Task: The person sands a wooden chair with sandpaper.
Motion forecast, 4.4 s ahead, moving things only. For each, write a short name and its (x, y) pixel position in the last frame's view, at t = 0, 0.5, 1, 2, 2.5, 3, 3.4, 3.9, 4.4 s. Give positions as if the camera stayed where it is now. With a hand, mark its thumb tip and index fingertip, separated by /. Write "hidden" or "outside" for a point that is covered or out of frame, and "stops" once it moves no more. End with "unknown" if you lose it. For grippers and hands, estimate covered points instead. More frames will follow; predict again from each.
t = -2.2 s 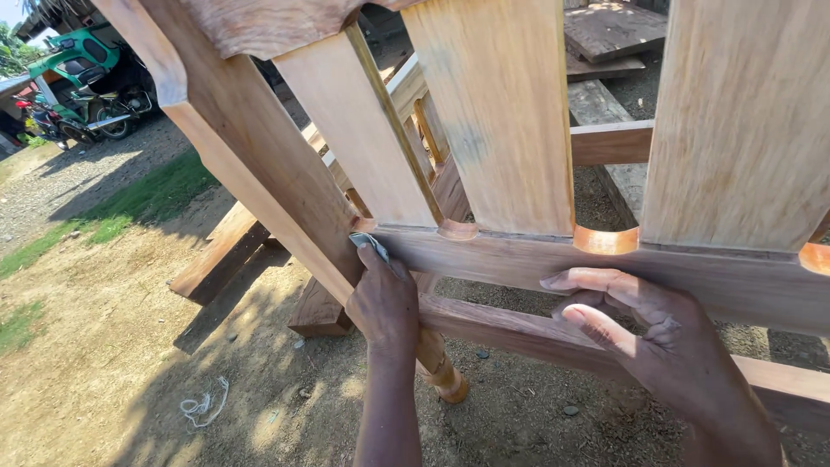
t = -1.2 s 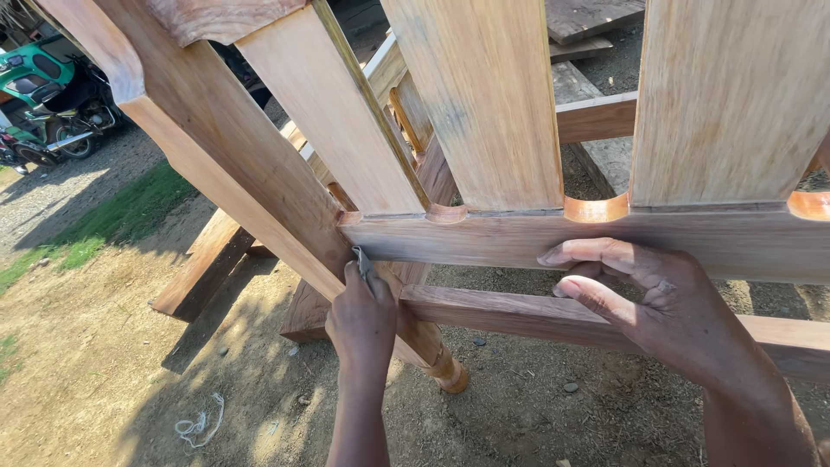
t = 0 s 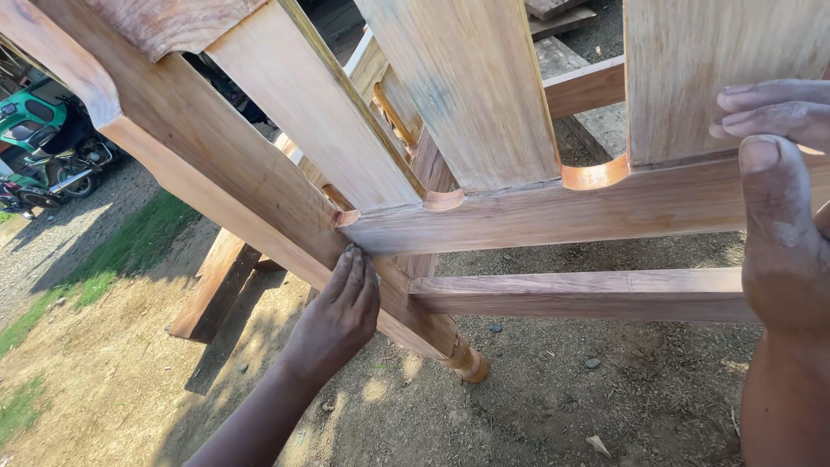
folded gray-blue sandpaper: (351, 250) (338, 242) (319, 230) (356, 247) (328, 234) (303, 210) (302, 213) (310, 208) (331, 225)
left hand: (354, 295)/(358, 261) (352, 295)/(357, 260) (332, 275)/(340, 243) (364, 290)/(366, 256) (348, 281)/(348, 244) (336, 264)/(336, 231) (342, 265)/(338, 232) (345, 256)/(343, 228) (360, 269)/(356, 237)
right hand: (756, 142)/(733, 146) (785, 174)/(771, 138) (724, 171)/(720, 204) (729, 161)/(764, 151) (716, 163)/(741, 158) (729, 180)/(722, 175) (718, 168)/(746, 159) (734, 172)/(737, 151) (736, 185)/(744, 154)

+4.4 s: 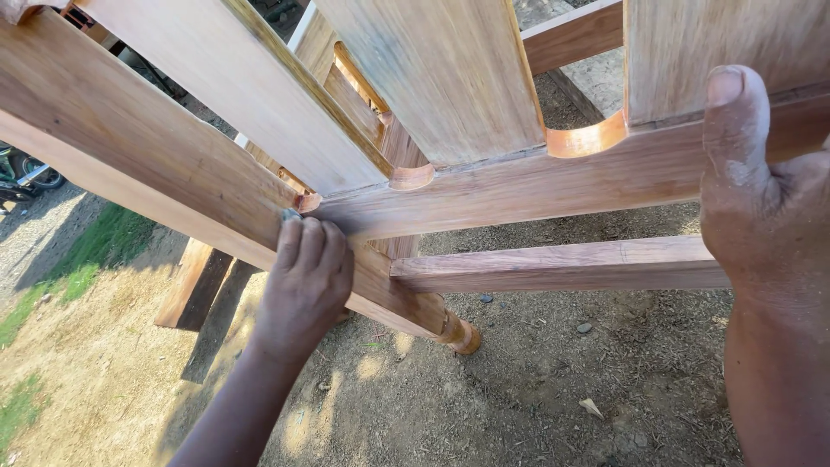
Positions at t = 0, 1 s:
folded gray-blue sandpaper: (293, 217) (302, 235)
left hand: (331, 262)/(323, 228) (318, 284)/(320, 242)
right hand: (733, 144)/(741, 107) (747, 135)/(737, 123)

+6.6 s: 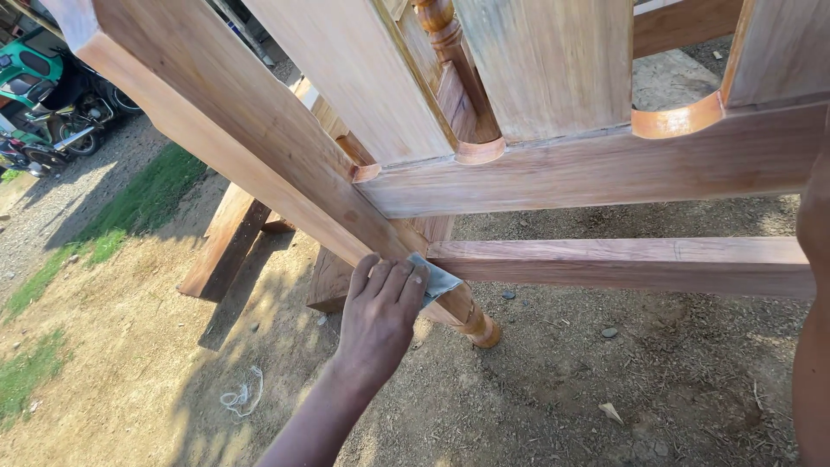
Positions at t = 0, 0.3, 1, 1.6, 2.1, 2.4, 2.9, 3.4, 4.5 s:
folded gray-blue sandpaper: (434, 278) (450, 306) (469, 337) (475, 333) (475, 334) (471, 335) (468, 332) (460, 311) (436, 320)
left hand: (417, 296)/(419, 270) (447, 309)/(451, 297) (457, 345)/(446, 325) (476, 362)/(446, 317) (471, 360)/(448, 321) (476, 356)/(436, 307) (454, 335)/(453, 318) (436, 314)/(428, 306) (423, 326)/(421, 318)

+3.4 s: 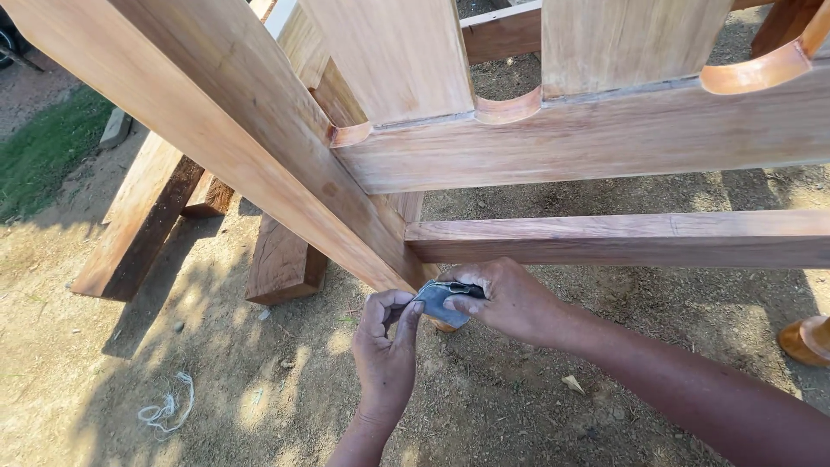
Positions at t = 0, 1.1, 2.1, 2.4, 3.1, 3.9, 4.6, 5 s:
folded gray-blue sandpaper: (445, 302) (418, 313) (390, 238) (384, 236) (387, 236) (424, 232) (427, 260) (387, 262)
left hand: (418, 306)/(410, 298) (404, 320)/(401, 311) (388, 383)/(373, 362) (405, 390)/(377, 361) (403, 379)/(388, 366) (402, 349)/(391, 326) (436, 323)/(402, 279) (403, 303)/(386, 278)
right hand: (448, 307)/(445, 296) (422, 322)/(431, 320) (398, 272)/(404, 212) (395, 258)/(391, 209) (400, 267)/(400, 209) (440, 227)/(440, 220) (433, 254)/(440, 220) (394, 310)/(406, 251)

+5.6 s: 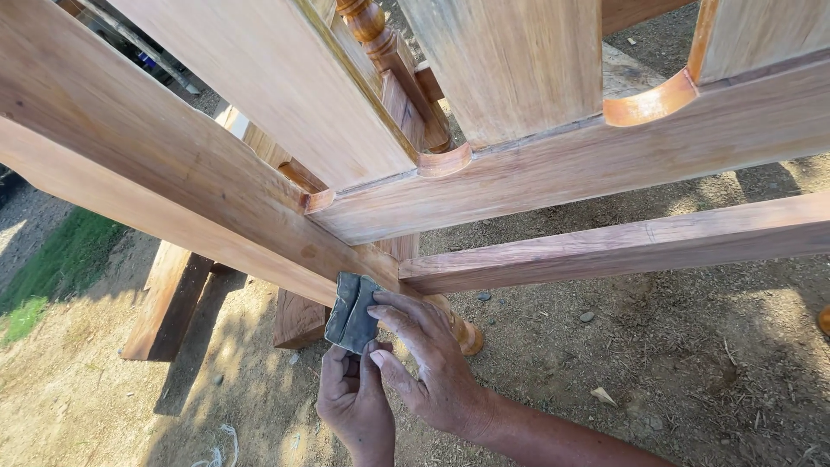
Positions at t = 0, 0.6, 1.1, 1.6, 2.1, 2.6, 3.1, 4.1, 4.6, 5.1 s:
folded gray-blue sandpaper: (354, 313) (383, 324) (372, 338) (404, 340) (390, 334) (365, 327) (379, 307) (364, 273) (358, 283) (356, 274)
left hand: (372, 349)/(365, 335) (374, 349)/(373, 339) (357, 352)/(345, 338) (399, 352)/(364, 320) (377, 352)/(324, 328) (359, 345)/(345, 342) (387, 343)/(380, 333) (406, 385)/(389, 354) (408, 393)/(391, 361) (406, 398)/(393, 364)
right hand: (376, 361)/(375, 309) (403, 306)/(398, 293) (394, 324)/(389, 302) (413, 321)/(406, 308) (405, 322)/(399, 310) (390, 328)/(390, 314) (383, 350)/(380, 302) (386, 296)/(371, 259) (374, 314)/(364, 268) (376, 301)/(358, 263)

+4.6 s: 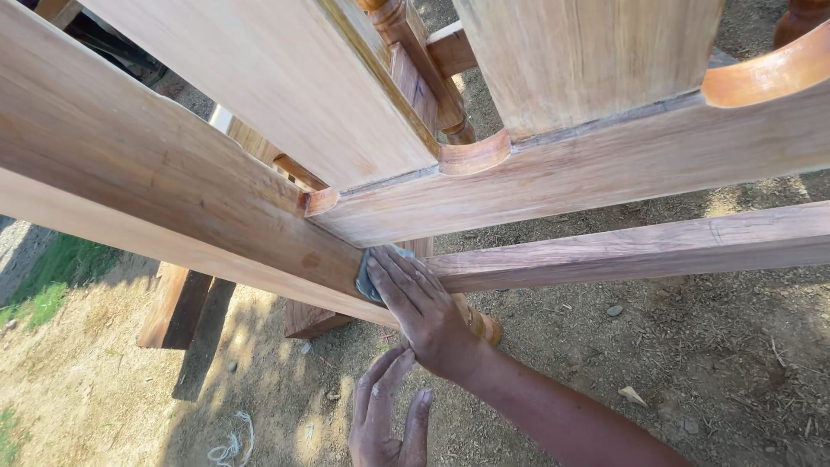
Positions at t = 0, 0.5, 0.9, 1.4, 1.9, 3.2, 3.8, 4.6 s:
folded gray-blue sandpaper: (372, 276) (370, 266) (379, 272) (358, 283) (356, 294) (330, 297) (450, 299) (445, 322)
left hand: (427, 392)/(409, 357) (425, 399)/(411, 362) (415, 392)/(403, 362) (399, 401)/(388, 372) (402, 412)/(388, 383) (361, 410)/(345, 387) (381, 386)/(361, 361) (440, 338)/(442, 327)
right hand: (390, 309)/(380, 261) (392, 295)/(372, 255) (404, 308)/(382, 267) (386, 305)/(354, 283) (370, 342)/(348, 300) (336, 338)/(315, 311) (473, 302)/(461, 259) (480, 313)/(475, 306)

